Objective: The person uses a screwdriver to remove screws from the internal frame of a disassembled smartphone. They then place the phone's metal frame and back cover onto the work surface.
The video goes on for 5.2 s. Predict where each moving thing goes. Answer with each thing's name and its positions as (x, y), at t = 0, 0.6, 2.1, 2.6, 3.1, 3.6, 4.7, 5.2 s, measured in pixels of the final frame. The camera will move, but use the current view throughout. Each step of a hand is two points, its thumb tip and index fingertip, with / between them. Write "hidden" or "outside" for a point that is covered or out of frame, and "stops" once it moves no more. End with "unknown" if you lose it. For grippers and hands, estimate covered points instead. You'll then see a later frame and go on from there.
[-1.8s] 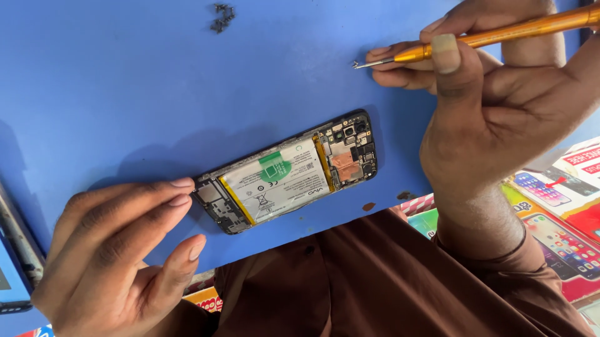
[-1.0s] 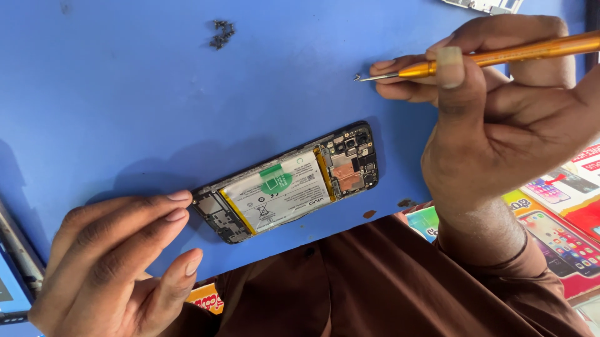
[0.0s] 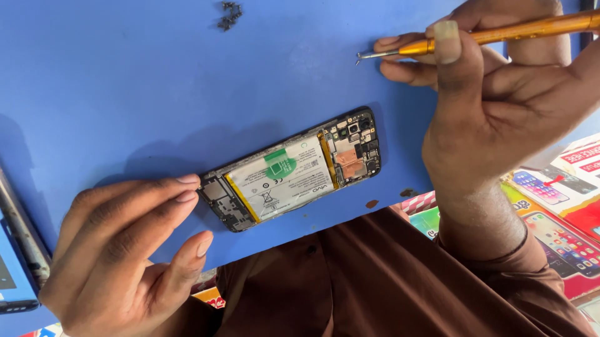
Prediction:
orange precision screwdriver: (489, 36) (526, 51) (441, 69) (443, 67) (442, 64) (439, 61) (439, 65) (439, 70)
tiny silver screw: (358, 56) (388, 84) (374, 101) (373, 101) (375, 98) (373, 95) stops
left hand: (218, 225)/(186, 191) (223, 214)/(184, 192) (223, 210)/(182, 181) stops
right hand: (466, 28)/outside (502, 42)/(466, 47) (467, 69)/(438, 64) (468, 70)/(439, 57) (467, 63)/(440, 59) (465, 60)/(443, 60) (462, 66)/(433, 75) (462, 71)/(430, 114)

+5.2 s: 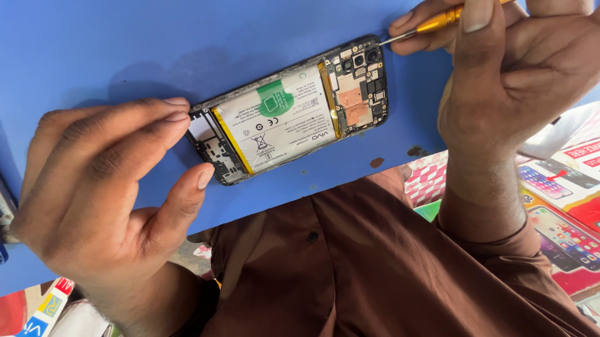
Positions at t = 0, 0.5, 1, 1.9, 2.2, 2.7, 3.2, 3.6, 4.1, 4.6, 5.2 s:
orange precision screwdriver: (456, 13) (482, 12) (496, 11) (495, 54) (493, 55) (494, 59) (491, 58) (497, 60) (474, 46) (465, 33) (458, 35)
tiny silver screw: (379, 44) (378, 45) (377, 44) (375, 42) (375, 41) (379, 44) (377, 46) (381, 45) (370, 41) (367, 38) (368, 46)
left hand: (216, 154)/(174, 121) (216, 155)/(174, 123) (215, 152)/(173, 118) (217, 149)/(172, 119) (216, 146)/(176, 120) (222, 148)/(180, 119) (221, 151)/(177, 117) (222, 151)/(181, 119) (250, 182)/(208, 114) (248, 179)/(207, 116) (251, 186)/(210, 122)
right hand: (484, 6)/(440, 71) (477, 16)/(435, 64) (476, 20)/(437, 54) (461, 30)/(438, 37) (459, 29)/(440, 28) (465, 40)/(520, 27) (464, 38)/(524, 29) (458, 39)/(492, 21) (412, 45)/(429, 32) (397, 48)/(422, 28) (377, 47)/(408, 21)

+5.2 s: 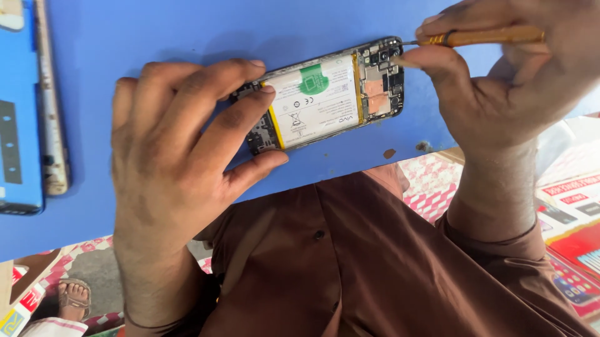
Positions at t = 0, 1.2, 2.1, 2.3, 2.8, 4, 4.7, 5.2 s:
orange precision screwdriver: (478, 36) (472, 36) (460, 32) (479, 25) (468, 32) (484, 36) (488, 35) (455, 41)
right hand: (406, 45)/(437, 23) (442, 23)/outside (424, 16)/outside (418, 33)/outside (419, 30)/outside (429, 27)/outside (452, 16)/outside (420, 40)/(430, 31)

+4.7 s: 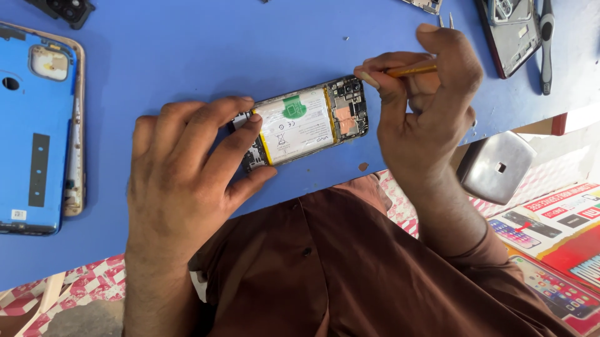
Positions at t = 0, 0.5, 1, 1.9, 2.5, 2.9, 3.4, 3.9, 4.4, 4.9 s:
orange precision screwdriver: (403, 71) (388, 76) (399, 71) (393, 70) (428, 62) (497, 90) (453, 100) (452, 102) (457, 81) (457, 79)
left hand: (271, 174)/(248, 130) (270, 176)/(250, 129) (267, 172)/(245, 127) (270, 176)/(248, 130) (266, 175)/(244, 134) (269, 174)/(241, 126) (322, 176)/(317, 112) (338, 149)/(341, 104) (332, 118)/(339, 105) (329, 121)/(338, 108)
right hand: (381, 61)/(426, 41) (365, 77)/(370, 71) (387, 62)/(424, 39) (366, 73)/(399, 40) (404, 52)/(495, 11) (481, 86)/(556, 72) (432, 106)/(500, 75) (437, 96)/(485, 67) (443, 77)/(433, 87) (445, 74)/(427, 97)

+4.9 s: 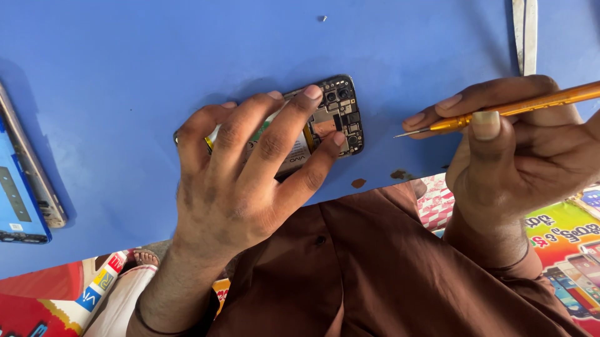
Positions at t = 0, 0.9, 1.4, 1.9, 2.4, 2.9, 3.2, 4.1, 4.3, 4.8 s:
orange precision screwdriver: (514, 109) (423, 24) (418, 20) (417, 19) (423, 28) (503, 119) (481, 123) (483, 94) stops
tiny silver screw: (322, 19) (322, 19) (322, 19) (322, 19) (365, 56) (371, 148) (361, 154) (361, 132) stops
left hand: (321, 146)/(330, 134) (355, 188)/(318, 139) (316, 202)/(262, 127) (306, 173)/(258, 127) (304, 177)/(257, 128) (283, 173)/(230, 128) (258, 156)/(216, 115) (272, 154)/(227, 116) (270, 157)/(230, 116) (269, 155)/(232, 113)
right hand: (490, 104)/(464, 122) (471, 17)/(531, 12) (466, 17)/(506, 23) outside (479, 19)/(456, 31) (477, 110)/(456, 110) (452, 126)/(441, 119) (456, 106)/(423, 111) (454, 98)/(424, 107) (450, 109)/(423, 104)

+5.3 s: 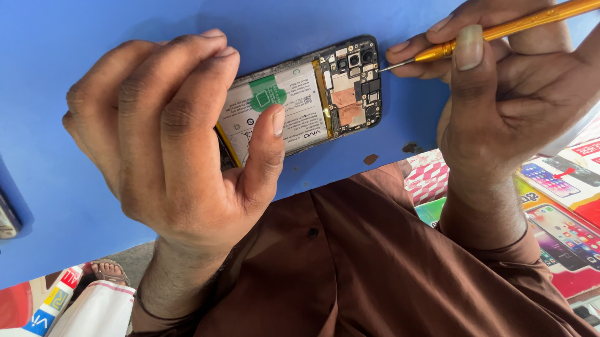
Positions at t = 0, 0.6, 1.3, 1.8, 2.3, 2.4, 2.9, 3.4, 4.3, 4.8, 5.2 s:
orange precision screwdriver: (503, 30) (504, 35) (505, 34) (501, 39) (497, 74) (494, 80) (471, 94) (486, 77) (475, 77) (470, 80) (468, 82)
tiny silver screw: (377, 71) (377, 72) (374, 70) (369, 70) (360, 68) (359, 67) (357, 68) (361, 81) (337, 100) (331, 112) (322, 109)
left hand: (273, 104)/(226, 54) (272, 102)/(225, 53) (272, 102)/(225, 53) (272, 106)/(226, 57) (270, 106)/(236, 67) (269, 104)/(235, 65) (267, 105)/(233, 64) (260, 158)/(211, 102) (258, 175)/(216, 123) (259, 175)/(218, 126) (257, 172)/(216, 121)
right hand: (476, 41)/(439, 46) (482, 35)/(438, 57) (478, 43)/(433, 53) (470, 46)/(443, 47) (455, 56)/(558, 42) (448, 54)/(513, 34) (420, 70)/(438, 56) (406, 76)/(466, 51) (406, 65)/(488, 43) (407, 58)/(512, 38) (411, 51)/(532, 34)

